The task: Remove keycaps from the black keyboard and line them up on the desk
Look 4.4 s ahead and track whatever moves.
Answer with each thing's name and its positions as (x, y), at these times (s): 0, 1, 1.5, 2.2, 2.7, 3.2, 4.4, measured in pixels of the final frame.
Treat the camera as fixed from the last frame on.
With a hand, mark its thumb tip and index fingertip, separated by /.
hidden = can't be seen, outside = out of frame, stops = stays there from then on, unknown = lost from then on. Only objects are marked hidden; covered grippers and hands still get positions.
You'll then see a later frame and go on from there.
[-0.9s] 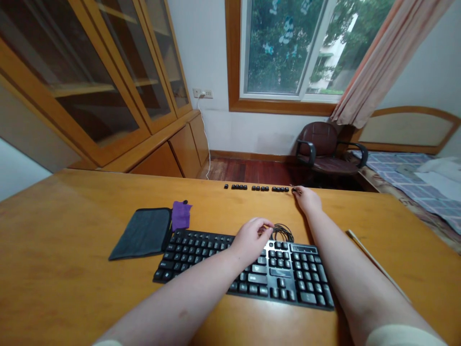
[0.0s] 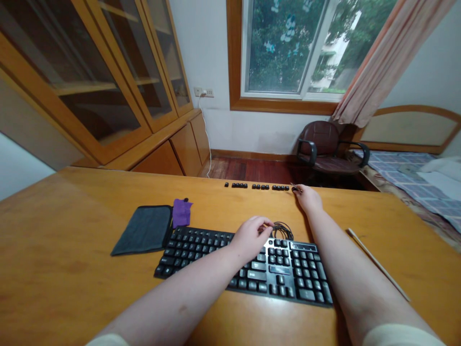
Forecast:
wire keycap puller: (295, 187) (304, 212) (289, 222) (280, 231) (280, 229) (298, 222) (293, 226)
left hand: (270, 229)/(274, 228) (279, 249)/(280, 236) (280, 249)/(277, 234) (279, 248)/(275, 245) (279, 247)/(277, 242) (280, 245)/(278, 239) (278, 241)/(282, 233)
right hand: (295, 190)/(294, 188) (291, 211)/(293, 214) (280, 225)/(283, 232) (274, 241)/(274, 243) (274, 233)/(275, 237) (288, 220)/(290, 227) (283, 226)/(280, 233)

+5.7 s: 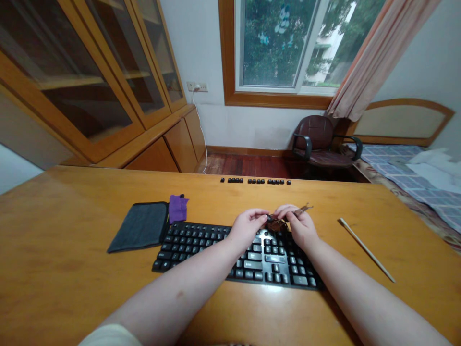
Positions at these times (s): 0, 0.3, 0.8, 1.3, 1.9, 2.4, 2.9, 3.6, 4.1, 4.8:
wire keycap puller: (293, 214) (278, 219) (300, 187) (297, 183) (296, 183) (309, 199) (291, 221) (283, 228) (284, 224) (294, 219)
black keycap: (269, 218) (269, 216) (297, 185) (295, 183) stops
left hand: (268, 217)/(269, 214) (269, 218)/(266, 209) (265, 218)/(264, 210) (267, 221)/(267, 213) (268, 222)/(268, 214) (279, 242)/(281, 229) (281, 245)/(279, 229) (280, 239)/(278, 237) (281, 236)/(281, 235) (281, 234)/(284, 226)
right hand: (287, 213)/(279, 220) (273, 223)/(267, 216) (297, 186)/(297, 185) (295, 184)/(296, 183) (294, 184)/(294, 183) (317, 189)/(306, 194) (289, 213)/(283, 219) (275, 234)/(275, 236) (281, 224)/(279, 229) (288, 218)/(283, 227)

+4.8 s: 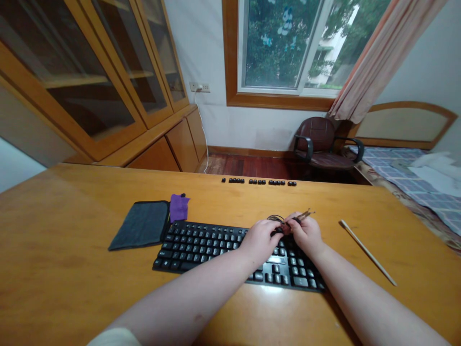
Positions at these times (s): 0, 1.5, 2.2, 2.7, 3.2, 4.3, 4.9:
wire keycap puller: (295, 220) (278, 222) (305, 189) (302, 186) (302, 185) (302, 185) (311, 194)
black keycap: hidden (271, 219) (301, 187) stops
left hand: (282, 234)/(285, 227) (272, 220)/(272, 216) (272, 222)/(273, 217) (272, 222)/(274, 218) (272, 223)/(274, 218) (273, 225)/(276, 220) (249, 220)/(253, 215)
right hand: (289, 219)/(284, 227) (281, 229)/(273, 220) (302, 189)/(304, 189) (299, 185)/(302, 185) (300, 185)/(302, 184) (299, 185)/(301, 184) (308, 193)/(308, 189)

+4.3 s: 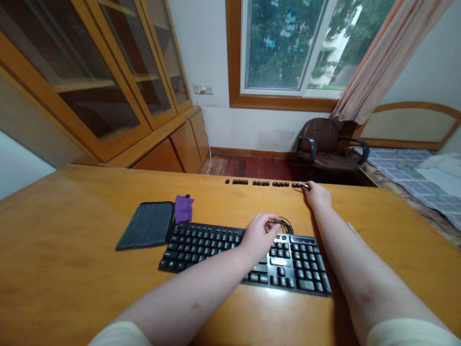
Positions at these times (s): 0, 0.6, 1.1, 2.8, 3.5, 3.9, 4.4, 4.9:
black keyboard: (245, 259) (245, 259) (246, 257) (295, 252) (292, 253) stops
wire keycap puller: (306, 186) (315, 196) hidden hidden (280, 280) (274, 276) (230, 210) (224, 212)
wooden toothbrush: (354, 230) (354, 230) (354, 230) (373, 244) (182, 223) (156, 227) stops
left hand: (278, 226)/(281, 222) (254, 222)/(258, 216) (177, 256)/(171, 241) (220, 248)/(224, 237) (184, 220)/(186, 216) (161, 218)/(156, 214) (223, 229)/(226, 214) (222, 233)/(224, 226)
right hand: (303, 187)/(305, 186) (313, 195)/(312, 190) (327, 255)/(322, 248) (372, 253)/(371, 257) (267, 274)/(260, 272) (268, 276)/(261, 268) (226, 217)/(224, 217) (223, 212)/(221, 213)

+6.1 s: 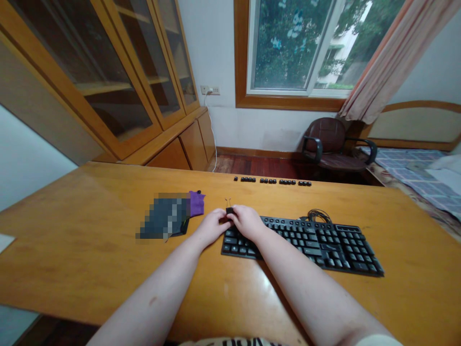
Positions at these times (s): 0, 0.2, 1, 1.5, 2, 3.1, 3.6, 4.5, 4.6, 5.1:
wire keycap puller: (230, 210) (231, 209) (238, 201) (239, 202) (240, 202) (239, 201) (240, 201) (235, 206) (235, 206) (254, 195)
left hand: (232, 222)/(230, 223) (232, 221)/(232, 221) (229, 214)/(230, 207) (227, 212)/(229, 207) (226, 212)/(228, 205) (228, 213)/(232, 208) (228, 214)/(228, 206) (229, 213)/(229, 204) (227, 211)/(228, 204) (227, 204)/(226, 202)
right hand: (229, 215)/(231, 216) (229, 214)/(231, 216) (235, 204)/(233, 206) (234, 205)/(233, 207) (233, 204)/(231, 206) (235, 204)/(234, 208) (236, 203)/(233, 206) (232, 209)/(227, 209) (232, 210)/(227, 210) (249, 196)/(245, 196)

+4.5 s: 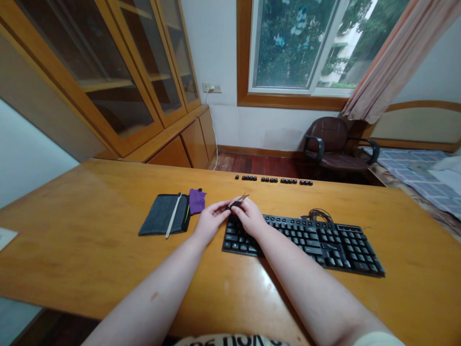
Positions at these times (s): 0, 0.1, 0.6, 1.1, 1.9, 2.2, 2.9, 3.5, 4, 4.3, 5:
wire keycap puller: (236, 204) (236, 204) (255, 193) (261, 191) (259, 191) (259, 191) (259, 191) (247, 195) (238, 202) (234, 205) (240, 202)
black keycap: (226, 207) (225, 207) (225, 202) (234, 181) stops
left hand: (230, 211)/(230, 202) (228, 209)/(229, 203) (228, 202)/(227, 200) (236, 182)/(236, 180) (236, 181)/(236, 179) (236, 182)/(236, 181) (236, 183)/(236, 178) (233, 210)/(238, 202) (235, 223)/(239, 212) (235, 224)/(238, 215) (237, 222)/(239, 218)
right hand: (233, 208)/(228, 207) (233, 208)/(228, 208) (251, 194)/(246, 194) (257, 191)/(253, 192) (256, 192)/(252, 193) (255, 191)/(251, 193) (255, 192)/(251, 193) (247, 194)/(240, 197) (236, 203)/(233, 211) (233, 206)/(234, 215) (236, 202)/(235, 211)

